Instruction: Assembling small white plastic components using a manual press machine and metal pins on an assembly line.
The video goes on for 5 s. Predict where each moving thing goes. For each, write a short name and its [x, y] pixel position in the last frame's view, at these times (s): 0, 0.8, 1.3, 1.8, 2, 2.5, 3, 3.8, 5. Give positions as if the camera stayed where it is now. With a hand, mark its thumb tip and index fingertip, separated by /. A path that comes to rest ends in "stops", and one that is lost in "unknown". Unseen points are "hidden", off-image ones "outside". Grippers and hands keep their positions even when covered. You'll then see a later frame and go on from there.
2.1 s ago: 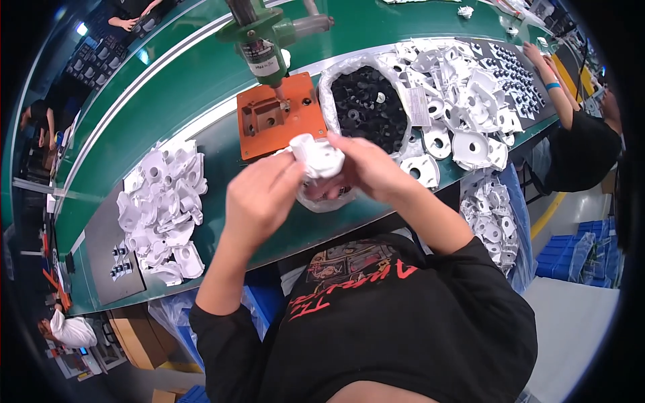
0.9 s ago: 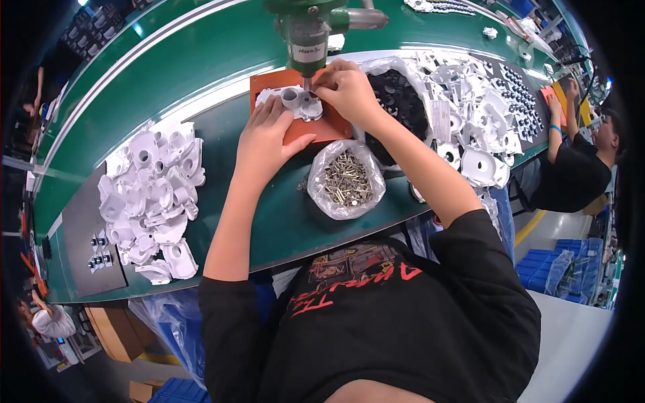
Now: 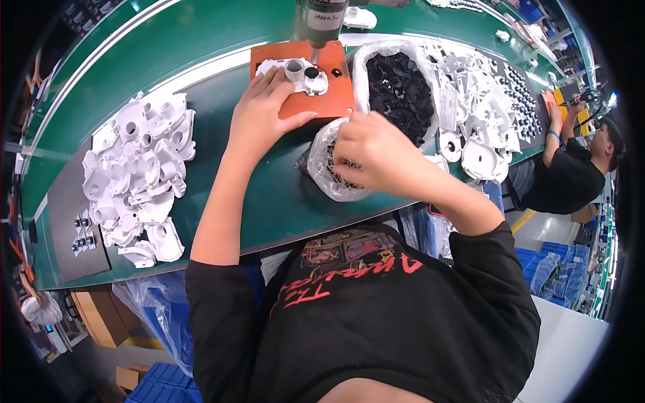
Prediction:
white plastic housing: [298, 76] [297, 76] [293, 76] [288, 74] [290, 72] [294, 70] [271, 77] [317, 66] [366, 16]
metal pin: hidden hidden [323, 76] [310, 64] [310, 63] [300, 61] [300, 61] hidden hidden
left hand: [311, 114]/[287, 88] [311, 114]/[287, 87] [311, 112]/[287, 87] [311, 113]/[288, 88] [312, 112]/[289, 88] [310, 115]/[289, 89] [298, 120]/[277, 96] [288, 91]/[275, 62] [162, 161]/[150, 147]
right hand: [341, 164]/[344, 157] [338, 167]/[335, 164] [336, 76]/[337, 73] [320, 66]/[320, 60] [317, 68]/[320, 62] [355, 21]/[345, 18] unknown

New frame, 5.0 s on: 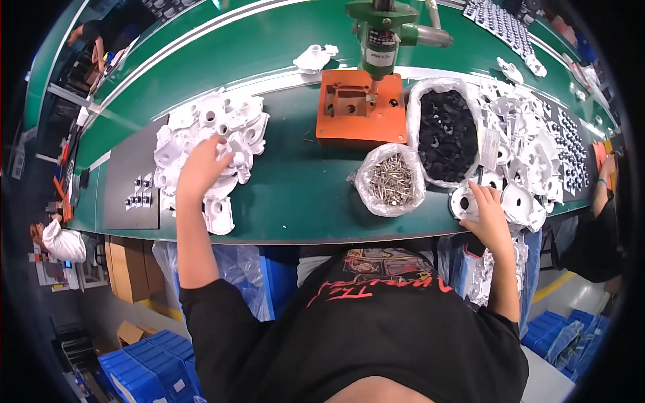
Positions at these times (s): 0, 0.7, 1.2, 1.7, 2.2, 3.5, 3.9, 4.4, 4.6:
white plastic housing: hidden [238, 107] [330, 183] [331, 193] [352, 164] [362, 102] stops
white round plastic cover: [465, 204] [471, 199] [398, 175] [359, 181] [385, 164] hidden hidden hidden hidden
small black plastic piece: hidden hidden hidden hidden hidden [393, 101] [371, 100] stops
left hand: [233, 151]/[224, 137] [251, 108]/[233, 100] [349, 135]/[348, 137] [353, 158]/[358, 156] [330, 134]/[356, 135] [369, 132]/[356, 112] stops
right hand: [467, 224]/[473, 181] [469, 220]/[472, 183] [395, 212]/[422, 151] [361, 217]/[380, 150] [359, 196]/[389, 128] [401, 95]/[400, 93] [372, 100]/[378, 84] [396, 177]/[396, 168] [394, 177]/[398, 174]

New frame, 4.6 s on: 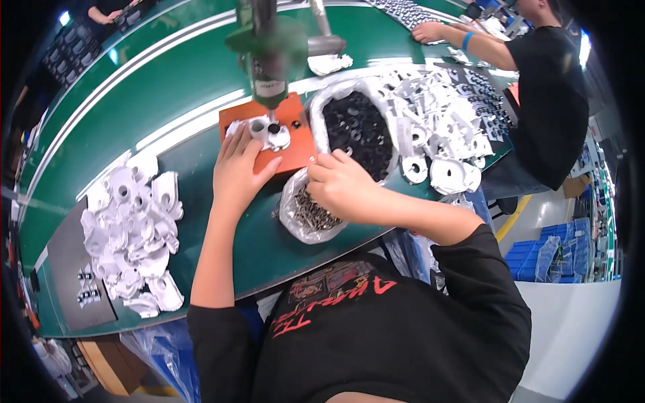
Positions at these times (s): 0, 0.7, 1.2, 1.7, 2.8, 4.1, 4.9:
white plastic housing: [261, 132] [257, 132] [254, 135] [252, 135] [251, 136] [186, 104] [222, 95]
metal pin: hidden hidden [295, 123] [282, 120] [280, 115] hidden hidden
metal press lever with red knob: [321, 17] [321, 17] [321, 17] [321, 17] [328, 5] [321, 8] [321, 8]
left hand: [277, 158]/[259, 141] [277, 158]/[259, 142] [279, 158]/[260, 144] [280, 159]/[261, 142] [281, 158]/[260, 141] [205, 105]/[194, 104] [111, 180]/[107, 172]
right hand: [319, 197]/[322, 193] [319, 193]/[319, 188] [301, 118]/[299, 119] [282, 118]/[282, 116] outside [407, 98]/[403, 89] [436, 87]/[424, 88]

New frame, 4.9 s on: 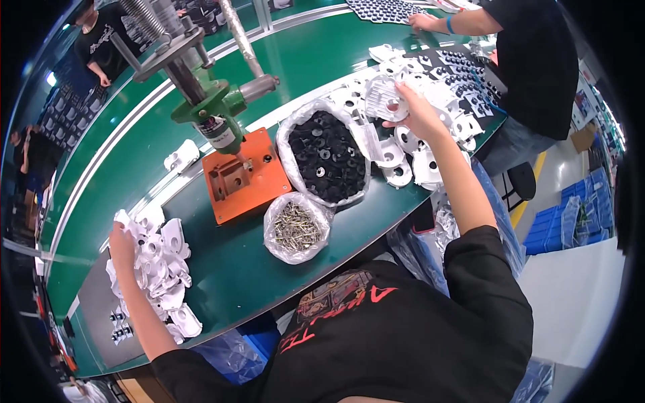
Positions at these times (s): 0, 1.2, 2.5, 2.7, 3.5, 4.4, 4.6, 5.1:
white plastic housing: [124, 222] [256, 223] [229, 173] [235, 166] [241, 171] stops
white round plastic cover: [386, 100] [267, 224] hidden hidden hidden hidden hidden hidden
small black plastic piece: hidden hidden hidden [331, 145] [254, 162] [250, 165] stops
metal pin: hidden hidden hidden hidden hidden hidden [296, 213] [255, 156]
left hand: [127, 232]/[122, 226] [239, 197]/[244, 211] [239, 191]/[230, 186] [239, 184]/[236, 179] [270, 199]/[238, 172] stops
right hand: [395, 83]/[386, 87] [267, 244]/[238, 191] [330, 148]/[332, 140] [332, 145]/[336, 141] [258, 164]/[256, 156] [302, 213]/[299, 206] [302, 213]/[300, 208] [256, 154]/[259, 150]

